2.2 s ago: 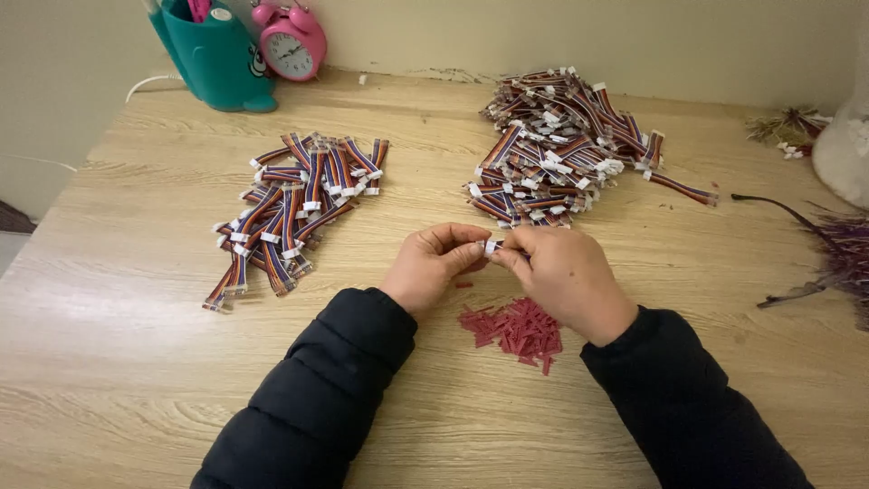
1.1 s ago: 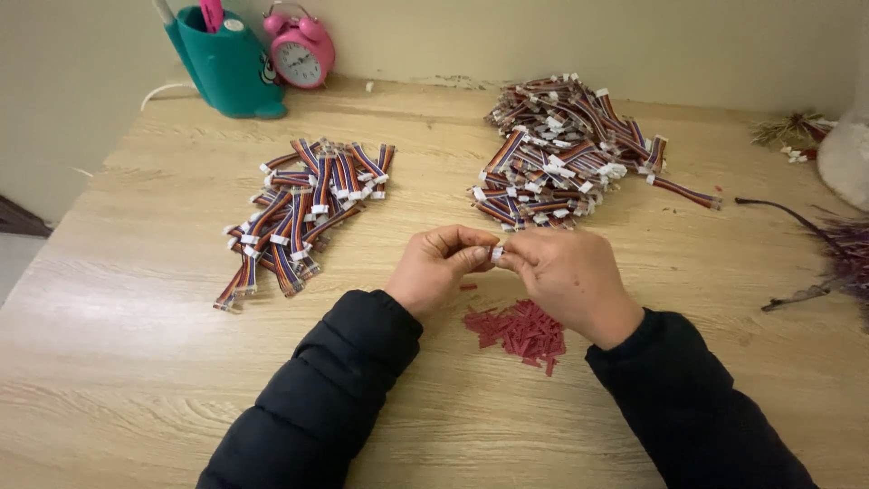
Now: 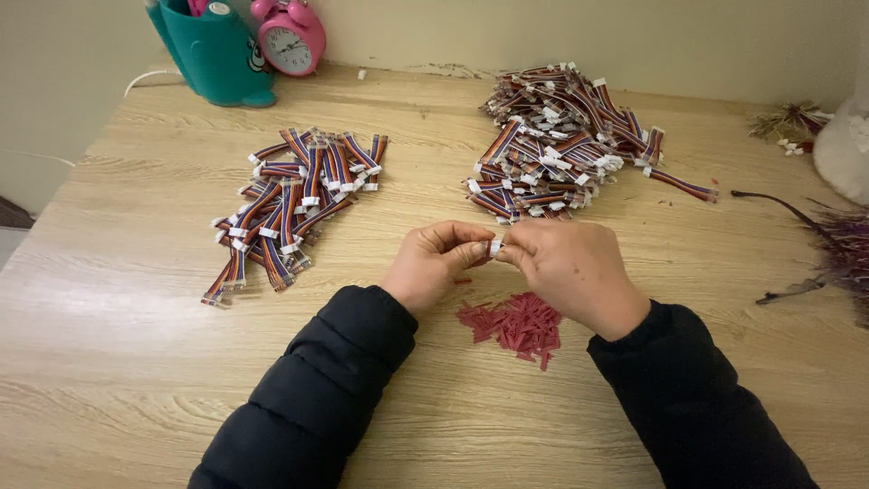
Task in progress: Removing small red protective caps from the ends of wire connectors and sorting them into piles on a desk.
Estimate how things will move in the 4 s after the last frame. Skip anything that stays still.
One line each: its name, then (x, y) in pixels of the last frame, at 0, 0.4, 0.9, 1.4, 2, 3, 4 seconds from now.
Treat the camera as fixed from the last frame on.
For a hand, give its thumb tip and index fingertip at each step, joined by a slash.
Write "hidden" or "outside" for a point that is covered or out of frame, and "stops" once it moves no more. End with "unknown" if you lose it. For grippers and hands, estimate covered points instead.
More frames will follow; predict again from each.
striped ribbon cable with white plug: (508, 249) (507, 256) (506, 248) (499, 248) (551, 211) (491, 158) (573, 225)
striped ribbon cable with white plug: (487, 247) (487, 254) (486, 242) (483, 240) (309, 152) hidden hidden
left hand: (484, 249)/(486, 235) (486, 256)/(487, 241) (482, 239)/(482, 224) (479, 237)/(482, 224) (307, 163)/(288, 149) (445, 234)/(453, 199) (443, 212)/(446, 207)
right hand: (500, 238)/(503, 248) (499, 251)/(505, 258) (500, 243)/(510, 248) (489, 243)/(507, 256) (539, 228)/(550, 208) (471, 166)/(471, 137) (543, 229)/(547, 193)

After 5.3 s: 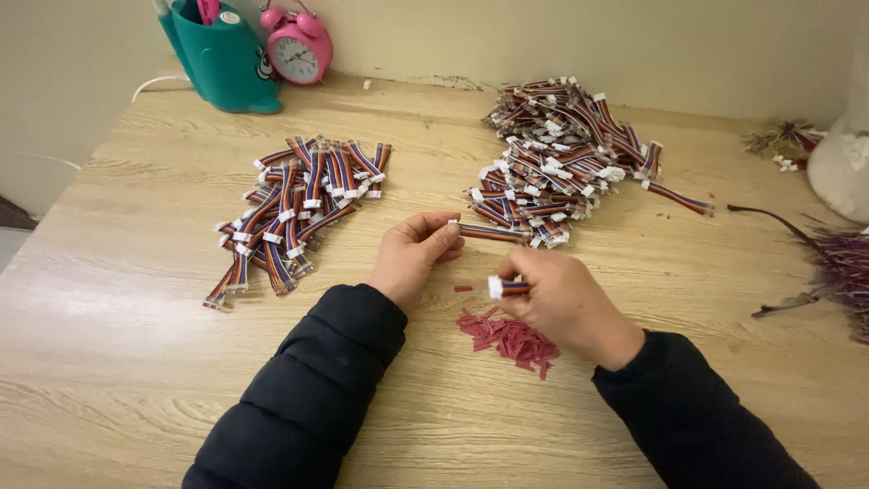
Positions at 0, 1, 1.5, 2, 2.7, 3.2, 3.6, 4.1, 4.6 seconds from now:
striped ribbon cable with white plug: (512, 288) (521, 252) (515, 256) (532, 246) (527, 249) (531, 245) (522, 251) stops
striped ribbon cable with white plug: (492, 232) (495, 259) (491, 263) (506, 268) (494, 263) (497, 249) stops
left hand: (457, 228)/(457, 218) (496, 243)/(495, 242) (490, 243)/(496, 248) (498, 253)/(497, 257) (496, 247)/(495, 252) (489, 247)/(489, 238) (489, 253)/(480, 231) stops
right hand: (496, 301)/(500, 282) (502, 250)/(498, 239) (502, 255)/(502, 245) (513, 245)/(502, 228) (502, 253)/(498, 230) (499, 250)/(498, 231) (496, 259)/(501, 243) (498, 257)/(497, 246) (502, 262)/(492, 244)

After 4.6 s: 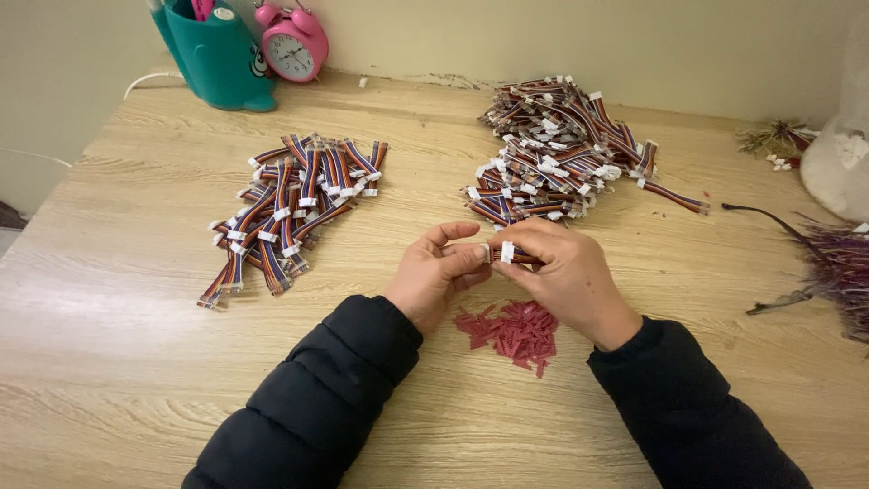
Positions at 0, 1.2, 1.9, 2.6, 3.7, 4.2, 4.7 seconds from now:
striped ribbon cable with white plug: (523, 255) (513, 251) (507, 257) (550, 228) (578, 204) (527, 236) (495, 299)
striped ribbon cable with white plug: (493, 253) (486, 250) (488, 254) (401, 157) (320, 173) stops
striped ribbon cable with white plug: hidden hidden hidden hidden (509, 183) (482, 226) (483, 212)
left hand: (484, 252)/(475, 230) (484, 248)/(485, 232) (491, 251)/(492, 236) (367, 178)/(357, 168) (490, 247)/(486, 223) (477, 233)/(477, 215) (447, 219)/(443, 203)
right hand: (499, 261)/(489, 244) (504, 260)/(509, 243) (497, 259)/(504, 253) (538, 237)/(542, 222) (541, 205)/(540, 206) (491, 223)/(482, 231) (497, 308)/(494, 302)

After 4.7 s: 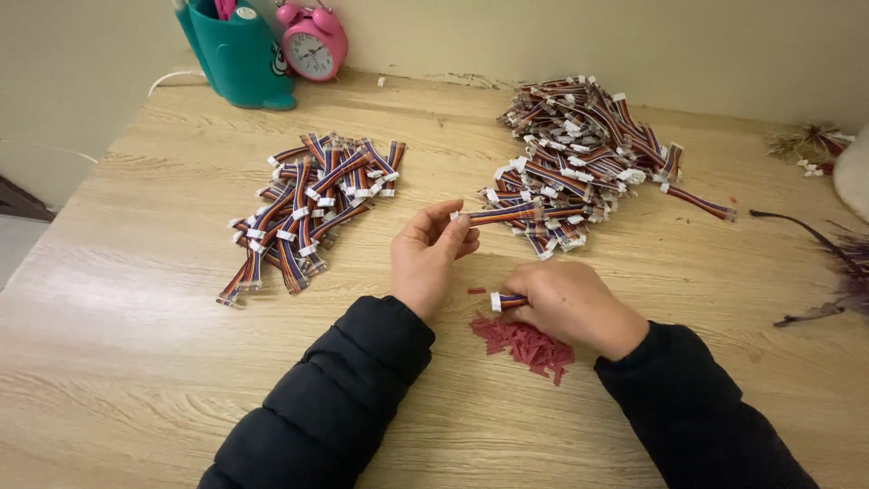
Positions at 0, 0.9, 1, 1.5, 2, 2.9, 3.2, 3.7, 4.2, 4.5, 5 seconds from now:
striped ribbon cable with white plug: (512, 302) (540, 246) (546, 241) (543, 244) (528, 248) (529, 255) (530, 251) (524, 253) (517, 254) stops
striped ribbon cable with white plug: (501, 213) (500, 230) (500, 231) (499, 234) (498, 243) (500, 250) (499, 247) (497, 251) stops
left hand: (464, 220)/(461, 203) (469, 224)/(471, 214) (471, 225)/(473, 216) (474, 230)/(477, 219) (484, 234)/(484, 222) (494, 239)/(491, 243) (490, 234)/(488, 236) (492, 240)/(491, 237) (493, 241)/(494, 241) (492, 243)/(493, 244) (496, 236)/(490, 232)
right hand: (513, 311)/(510, 305) (515, 260)/(505, 252) (518, 255)/(513, 245) (517, 250)/(514, 234) (508, 252)/(511, 230) (507, 258)/(500, 235) (500, 258)/(497, 223) (510, 259)/(516, 243) (507, 258)/(512, 243) (503, 257)/(507, 242) (501, 257)/(508, 236)

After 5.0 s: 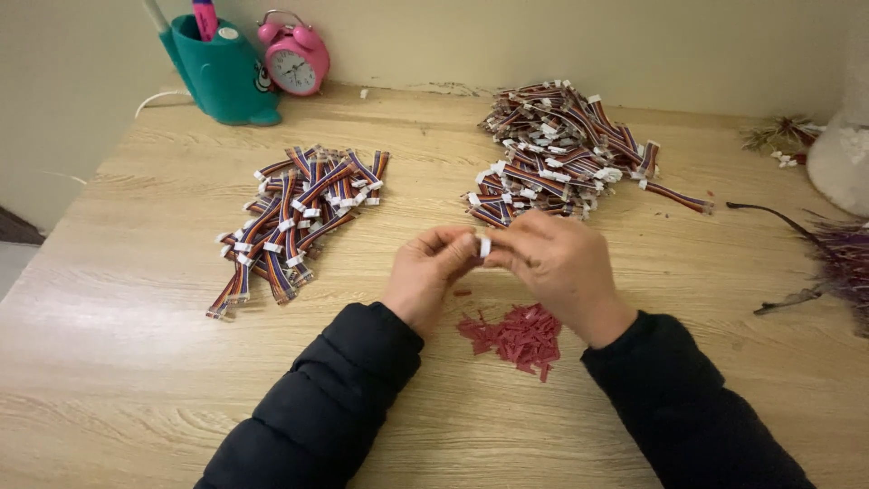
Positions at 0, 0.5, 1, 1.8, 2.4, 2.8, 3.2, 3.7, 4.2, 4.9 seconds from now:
striped ribbon cable with white plug: (498, 249) (552, 218) (575, 197) (570, 199) (544, 232) (551, 217) (488, 295) (494, 281) (510, 257) (523, 234)
striped ribbon cable with white plug: (477, 247) (313, 165) (310, 184) stops
striped ribbon cable with white plug: hidden hidden hidden (535, 180) (494, 229) (480, 208) (485, 216) (485, 218) (488, 219) (483, 227)
left hand: (480, 234)/(475, 230) (306, 177)/(293, 174) (416, 207)/(411, 180) (452, 230)/(439, 191) (462, 228)/(460, 219) (445, 220)/(446, 216) (446, 221)/(445, 211) (448, 222)/(446, 212) (449, 224)/(447, 212) (459, 231)/(457, 219)
right hand: (483, 253)/(489, 233) (544, 230)/(545, 212) (558, 206)/(571, 190) (558, 205)/(562, 197) (532, 236)/(519, 223) (526, 228)/(526, 225) (487, 310)/(495, 298) (490, 293)/(495, 288) (493, 273)/(486, 269) (492, 258)/(489, 234)

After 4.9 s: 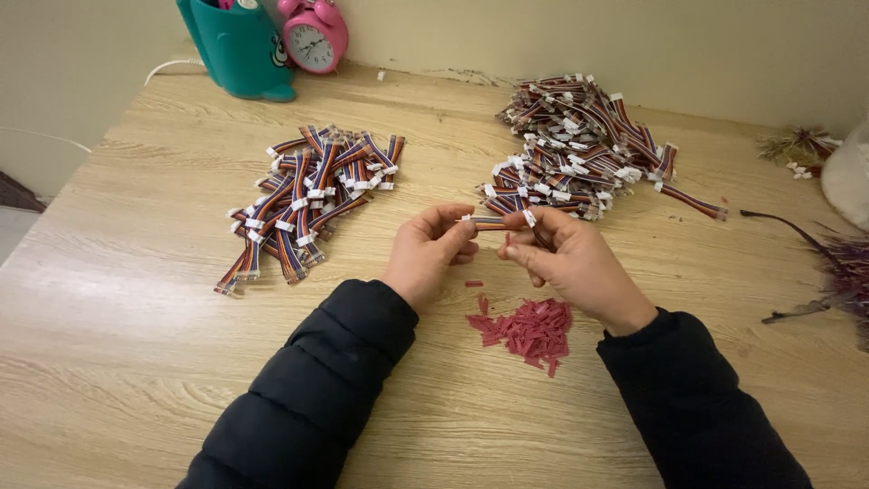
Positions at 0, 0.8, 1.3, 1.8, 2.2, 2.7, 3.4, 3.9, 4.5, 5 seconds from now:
striped ribbon cable with white plug: (539, 231) (522, 242) (528, 246) (539, 241) (528, 243) (525, 249) (532, 225) (585, 209) (630, 188) (547, 233)
striped ribbon cable with white plug: (497, 221) (497, 241) (498, 238) (506, 235) (499, 235) (503, 247) (506, 222) (326, 162) (338, 148) (338, 148)
striped ribbon cable with white plug: hidden hidden hidden hidden hidden hidden hidden hidden (577, 171) (506, 255)
left hand: (472, 224)/(470, 212) (495, 238)/(497, 232) (491, 237)/(487, 219) (493, 237)/(493, 221) (490, 236)/(492, 225) (501, 249)/(502, 235) (503, 224)/(503, 207) (337, 167)/(307, 147) (471, 228)/(470, 182) (509, 235)/(511, 210)
right hand: (506, 253)/(505, 229) (507, 245)/(508, 233) (504, 247)/(497, 225) (502, 240)/(511, 198) (516, 247)/(524, 234) (518, 247)/(521, 247) (523, 226)/(519, 222) (564, 213)/(580, 195) (610, 167)/(605, 169) (513, 223)/(506, 220)

